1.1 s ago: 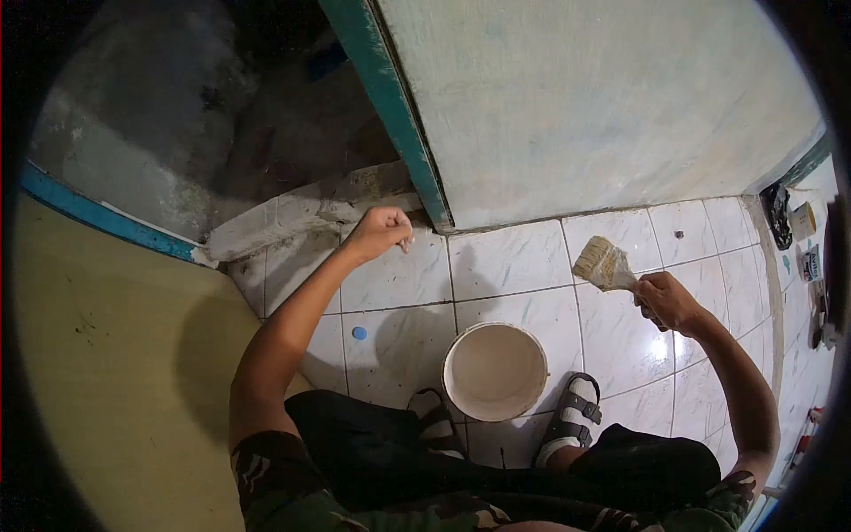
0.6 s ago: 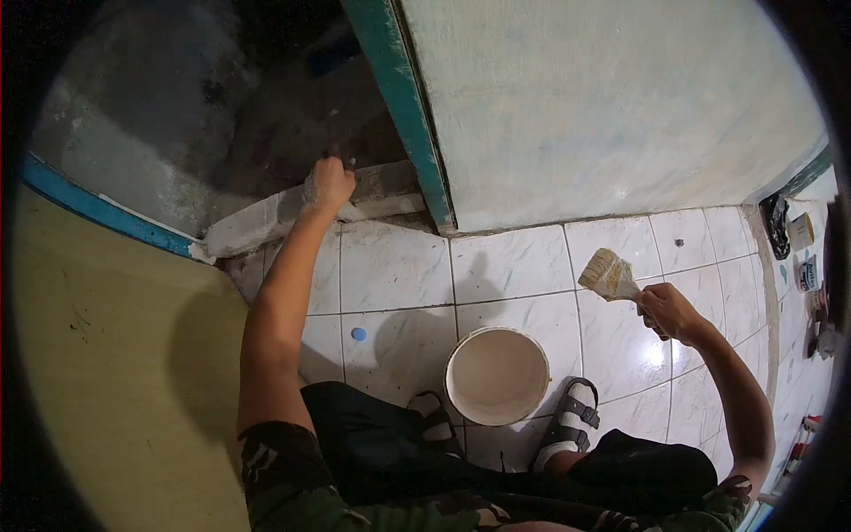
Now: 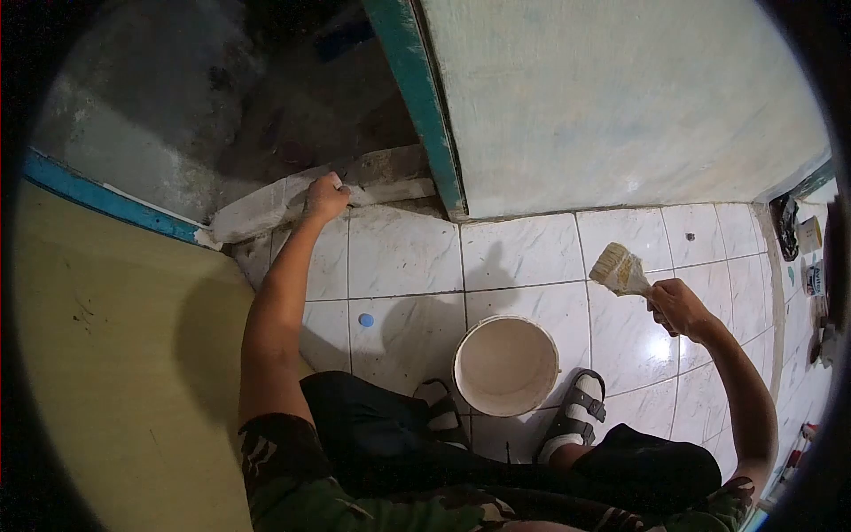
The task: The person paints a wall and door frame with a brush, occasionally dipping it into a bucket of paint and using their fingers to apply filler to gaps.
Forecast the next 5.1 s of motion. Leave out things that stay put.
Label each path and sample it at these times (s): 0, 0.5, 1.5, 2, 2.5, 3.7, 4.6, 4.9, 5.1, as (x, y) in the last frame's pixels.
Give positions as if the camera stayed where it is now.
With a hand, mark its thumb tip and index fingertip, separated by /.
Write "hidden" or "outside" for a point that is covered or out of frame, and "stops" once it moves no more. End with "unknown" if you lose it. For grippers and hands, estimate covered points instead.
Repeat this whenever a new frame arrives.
wide paintbrush: (626, 274) (624, 275) (509, 368) (495, 360) (492, 359) (549, 374) (539, 368) (557, 339) (622, 237)
left hand: (344, 189)/(336, 188) (344, 164)/(335, 166) (415, 284)/(416, 277) (418, 288)/(420, 280) (416, 288)/(420, 280) (424, 319)/(418, 309) (388, 425)/(377, 415) (399, 431)/(386, 421) (416, 431)/(401, 421)
right hand: (651, 290)/(656, 312) (649, 289)/(653, 311) (531, 378)/(532, 366) (509, 373)/(508, 361) (508, 370)/(507, 361) (585, 390)/(581, 400) (580, 358)/(566, 333) (592, 335)/(585, 326) (653, 264)/(642, 266)

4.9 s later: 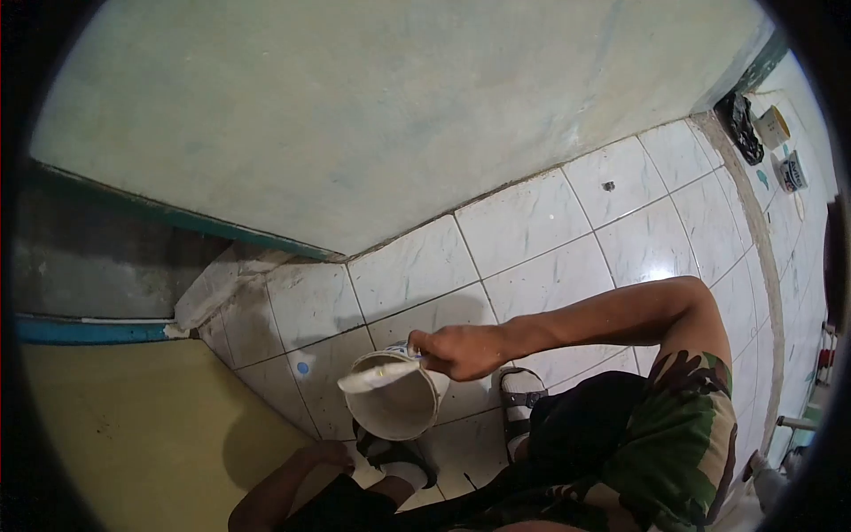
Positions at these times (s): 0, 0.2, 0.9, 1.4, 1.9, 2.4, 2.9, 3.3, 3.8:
wide paintbrush: (383, 375) (399, 262) (523, 114) (531, 103) (512, 96) (559, 80) outside (563, 156) (724, 8)
left hand: (352, 458)/(343, 450) (365, 456)/(354, 448) (364, 442)/(361, 429) (361, 438)/(361, 427) (362, 432)/(360, 427) (359, 430)/(362, 422) (353, 439)/(357, 434) stops
right hand: (425, 363)/(422, 353) (456, 278)/(451, 280) (553, 154)/(545, 168) (554, 122)/(546, 149) (541, 136)/(535, 156) (576, 102)/(584, 125) (615, 45)/(594, 56) (582, 170)/(580, 184) unknown

